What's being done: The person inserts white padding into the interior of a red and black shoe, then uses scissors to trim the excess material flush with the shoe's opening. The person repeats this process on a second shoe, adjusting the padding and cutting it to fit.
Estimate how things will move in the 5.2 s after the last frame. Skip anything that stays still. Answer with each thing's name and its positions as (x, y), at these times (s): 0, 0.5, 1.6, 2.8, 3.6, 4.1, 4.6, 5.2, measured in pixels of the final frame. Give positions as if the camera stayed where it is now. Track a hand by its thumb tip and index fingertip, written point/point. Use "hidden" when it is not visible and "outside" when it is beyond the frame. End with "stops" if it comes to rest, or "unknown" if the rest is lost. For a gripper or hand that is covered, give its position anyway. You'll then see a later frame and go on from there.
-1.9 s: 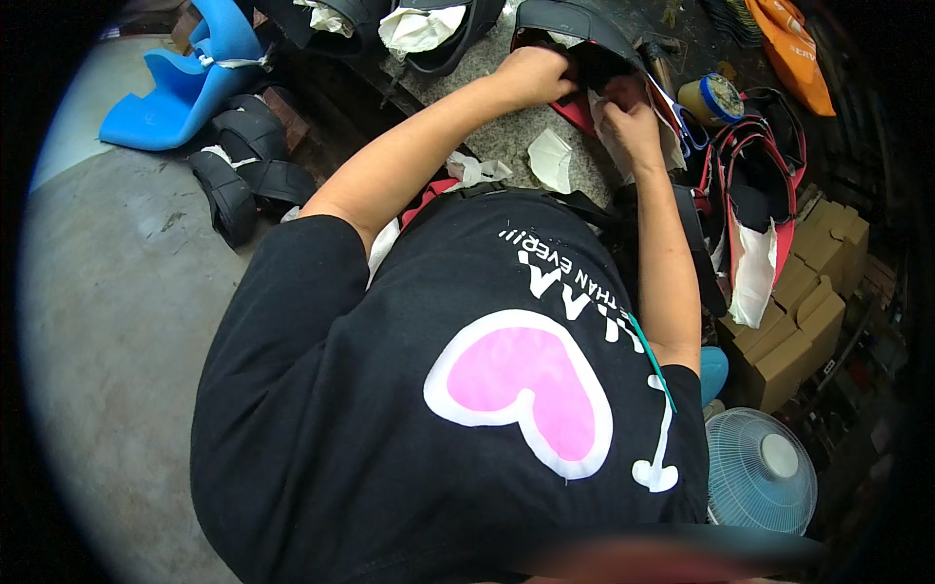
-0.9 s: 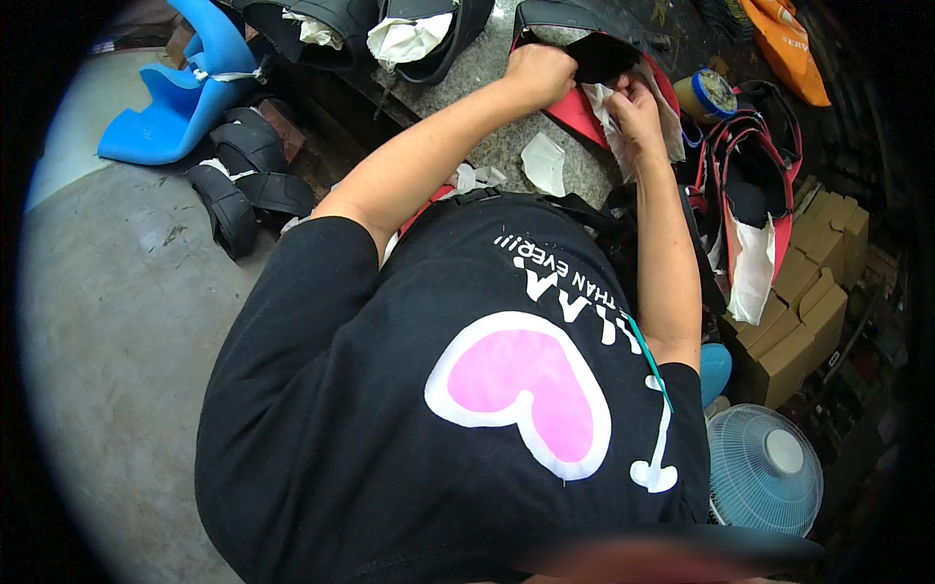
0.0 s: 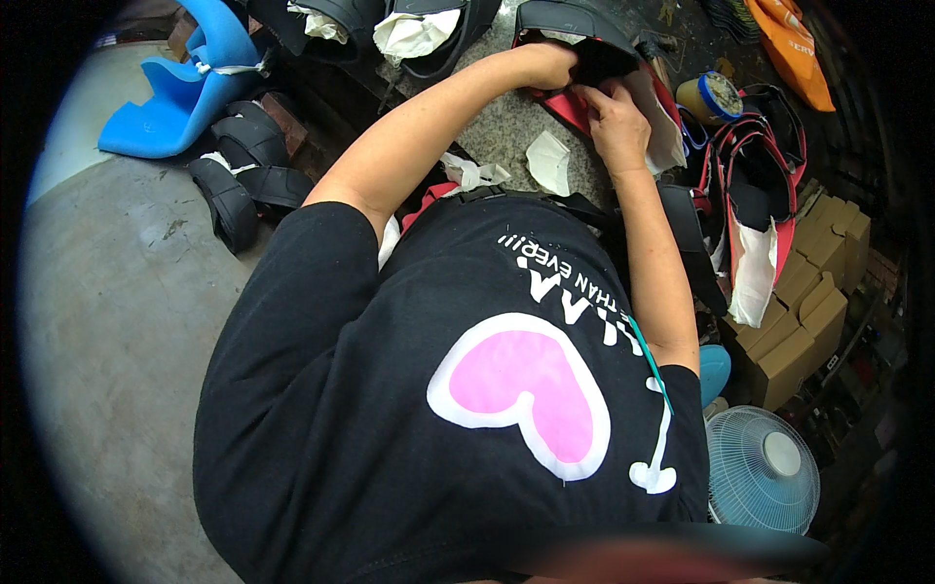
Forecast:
blue-handled scissors: (692, 136) (692, 136) (692, 136) (692, 136) (692, 136) (692, 136) (680, 114) (664, 171)
left hand: (565, 80)/(564, 75) (564, 76)/(565, 73) (554, 83)/(541, 73) (565, 81)/(565, 76) (573, 80)/(568, 72) (580, 88)/(571, 69) (570, 85)/(574, 73) (575, 102)/(576, 74)
right hand: (593, 105)/(577, 88) (594, 107)/(573, 91) (588, 109)/(571, 87) (593, 108)/(581, 93) (585, 116)/(584, 97) (587, 150)/(585, 135) (684, 123)/(683, 108) (662, 201)/(677, 183)

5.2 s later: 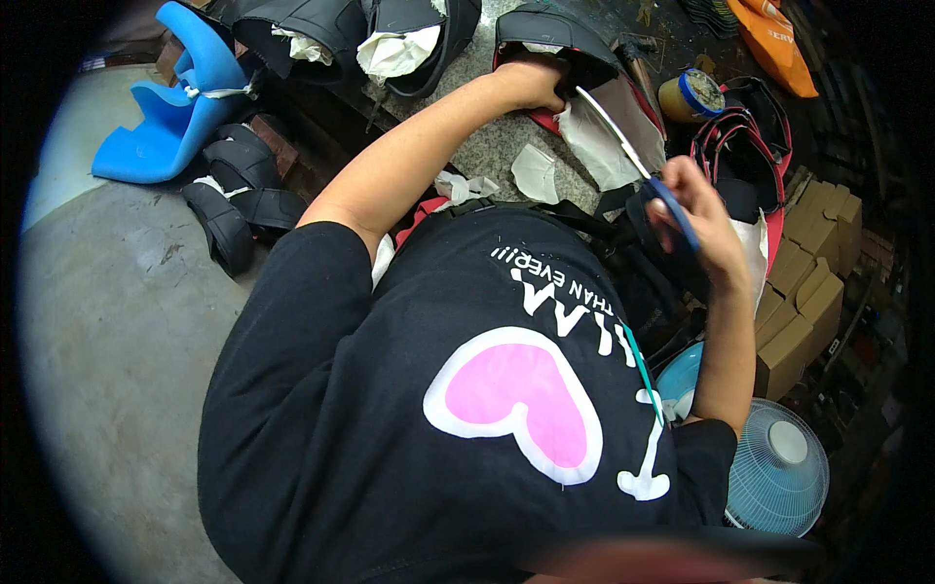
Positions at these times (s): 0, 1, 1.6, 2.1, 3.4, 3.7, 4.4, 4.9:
blue-handled scissors: (646, 175) (621, 149) (619, 145) (615, 154) (616, 147) (619, 158) (664, 100) (664, 100)
left hand: (559, 110)/(559, 81) (551, 94)/(553, 85) (550, 89)/(554, 82) (556, 89)/(558, 81) (549, 82)/(550, 79) (550, 82)/(553, 78) (567, 103)/(585, 85) (556, 90)/(583, 81)
right hand: (649, 203)/(663, 183) (622, 119)/(621, 139) (613, 124)/(620, 135) (615, 128)/(612, 147) (618, 121)/(614, 140) (613, 150)/(625, 148) (675, 108)/(688, 95) (582, 124)/(586, 97)

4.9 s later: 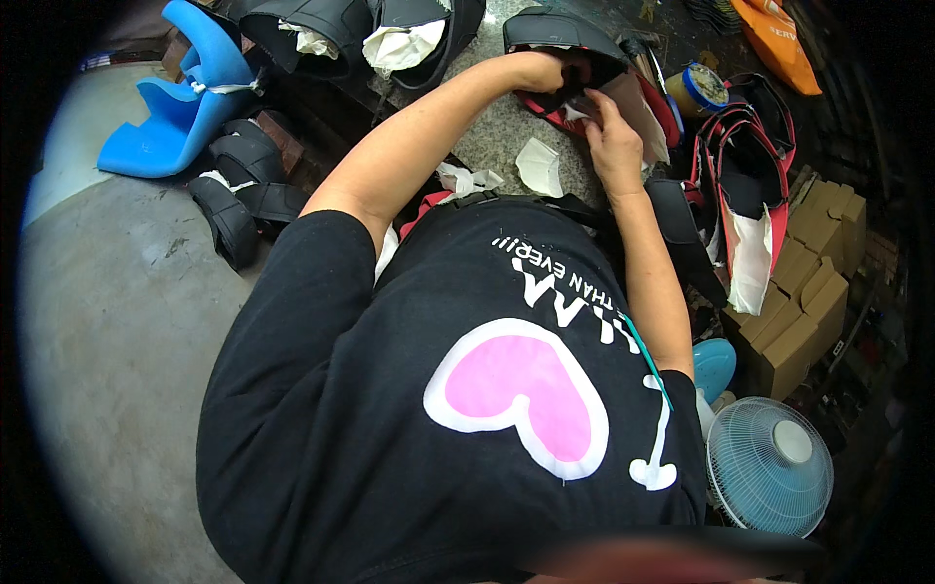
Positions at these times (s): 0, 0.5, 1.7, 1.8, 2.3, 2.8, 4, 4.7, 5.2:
left hand: (560, 86)/(587, 77) (558, 116)/(573, 101) (553, 126)/(553, 124) (570, 120)/(576, 117) (708, 104)/(713, 71) (710, 96)/(712, 64) (553, 91)/(547, 73) (540, 93)/(544, 82) (547, 106)/(540, 97)
right hand: (586, 118)/(590, 91) (599, 113)/(597, 101) (577, 151)/(567, 136) (666, 143)/(655, 120) (747, 143)/(739, 124) (723, 119)/(714, 107) (558, 129)/(569, 106) (548, 140)/(553, 116) (561, 147)/(574, 132)

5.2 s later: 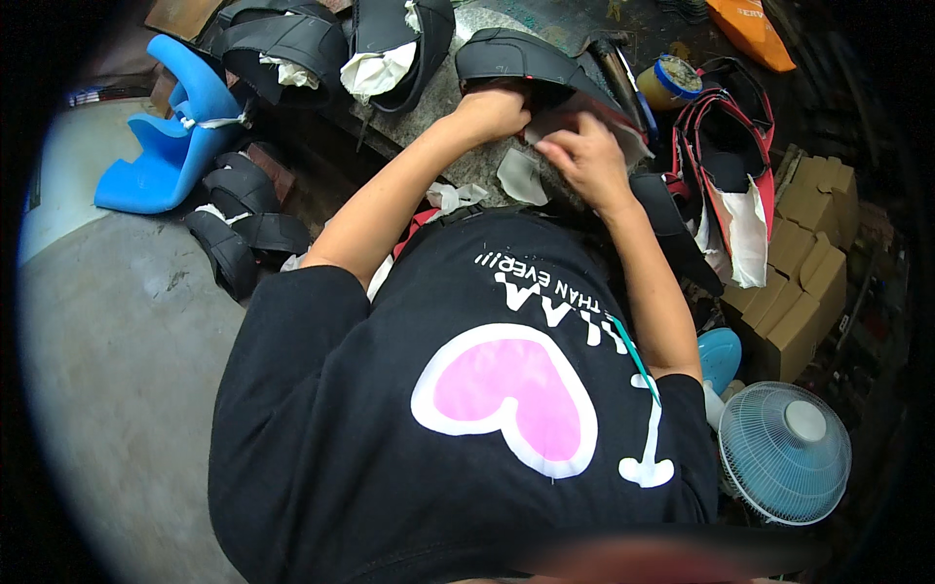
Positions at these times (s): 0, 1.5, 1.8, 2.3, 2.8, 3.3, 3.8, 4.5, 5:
black and red shoe upper with white lining: (552, 92) (738, 214) stops
black and red shoe upper with white lining: (399, 50) (391, 28) (365, 21) (540, 76) (523, 110) (532, 86) (533, 106) (526, 107) (529, 113)
left hand: (524, 116)/(517, 107) (413, 113)/(399, 96) (347, 39)/(320, 26) outside (538, 72)/(522, 61) (578, 157)/(590, 127) (535, 173)/(547, 164) (531, 95)/(536, 73) (545, 114)/(554, 89)
right hand: (540, 155)/(552, 138) (715, 174)/(774, 123) (632, 139)/(696, 58) (632, 89)/(702, 46) (567, 108)/(611, 71) (581, 100)/(627, 66) (584, 95)/(632, 63) (565, 109)/(573, 70) (594, 141)/(608, 109)

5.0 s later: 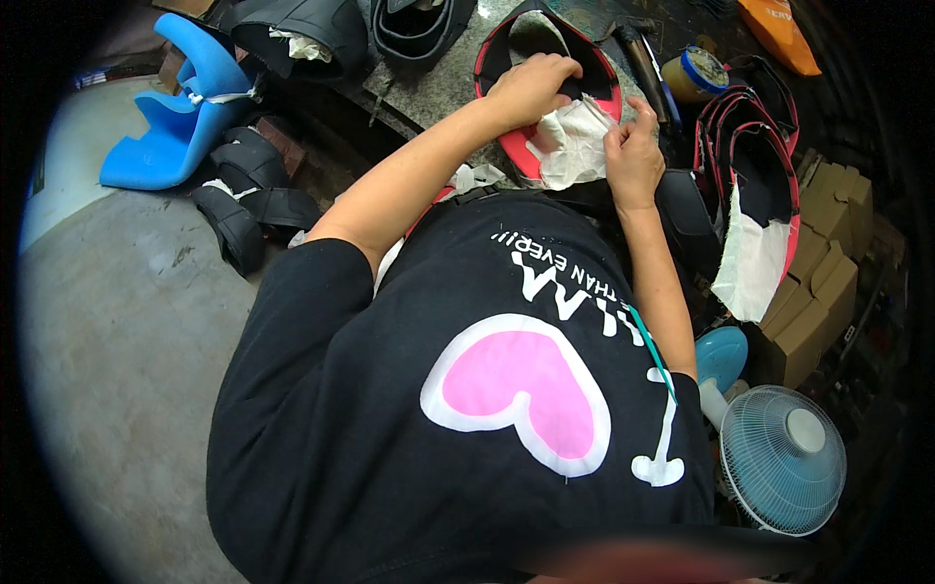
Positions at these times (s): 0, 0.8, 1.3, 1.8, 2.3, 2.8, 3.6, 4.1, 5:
left hand: (566, 97)/(577, 72) (566, 129)/(581, 86) (568, 125)/(575, 92) (571, 107)/(562, 99) (560, 87)/(554, 83) (561, 77)/(569, 67) (559, 160)/(578, 130) (578, 126)/(582, 124) (570, 99)/(566, 92)
right hand: (617, 127)/(632, 97) (601, 106)/(621, 85) (599, 108)/(616, 96) (597, 117)/(610, 101) (578, 129)/(593, 107) (563, 108)/(607, 96) (601, 100)/(627, 91) (607, 105)/(628, 88) (667, 101)/(675, 91)

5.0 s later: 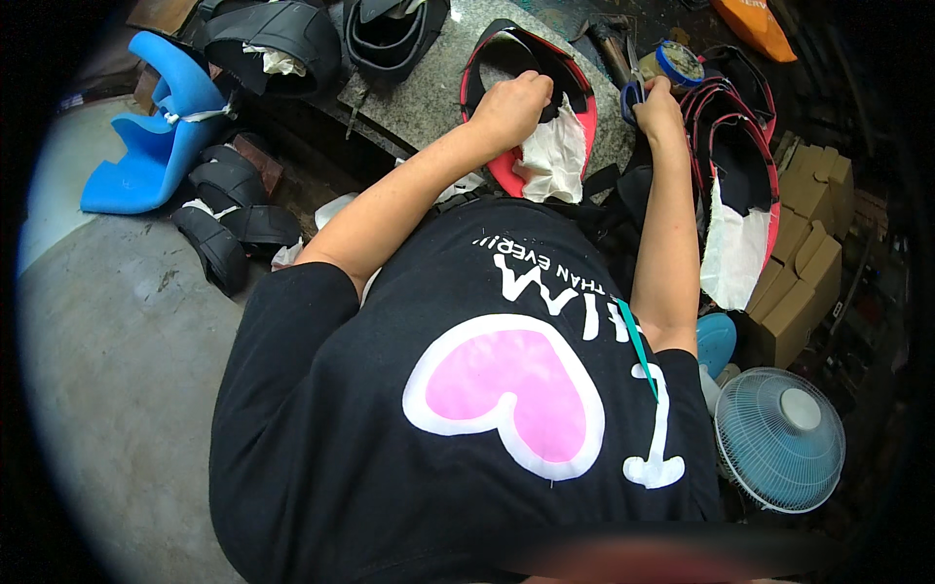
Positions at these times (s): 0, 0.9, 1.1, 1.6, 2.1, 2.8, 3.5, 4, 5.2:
black and red shoe upper with white lining: (529, 111) (531, 110) (529, 111) (532, 110) (550, 97) (528, 101) stops
blue-handled scissors: (634, 88) (595, 180) (588, 177) (610, 110) stops
left hand: (545, 100)/(542, 93) (547, 93)/(540, 89) (551, 87)/(543, 84) (510, 123)/(524, 105) (531, 108)/(536, 102) (491, 125)/(493, 106) (523, 106)/(517, 98) (542, 103)/(533, 95) (525, 86)/(516, 81)
right hand: (642, 96)/(650, 86) (600, 167)/(590, 184) (592, 166)/(586, 182) (608, 112)/(632, 92) (574, 101)/(565, 72) (517, 151)/(529, 102) (562, 96)/(555, 85) (558, 110)/(561, 88) (547, 101)/(549, 97)

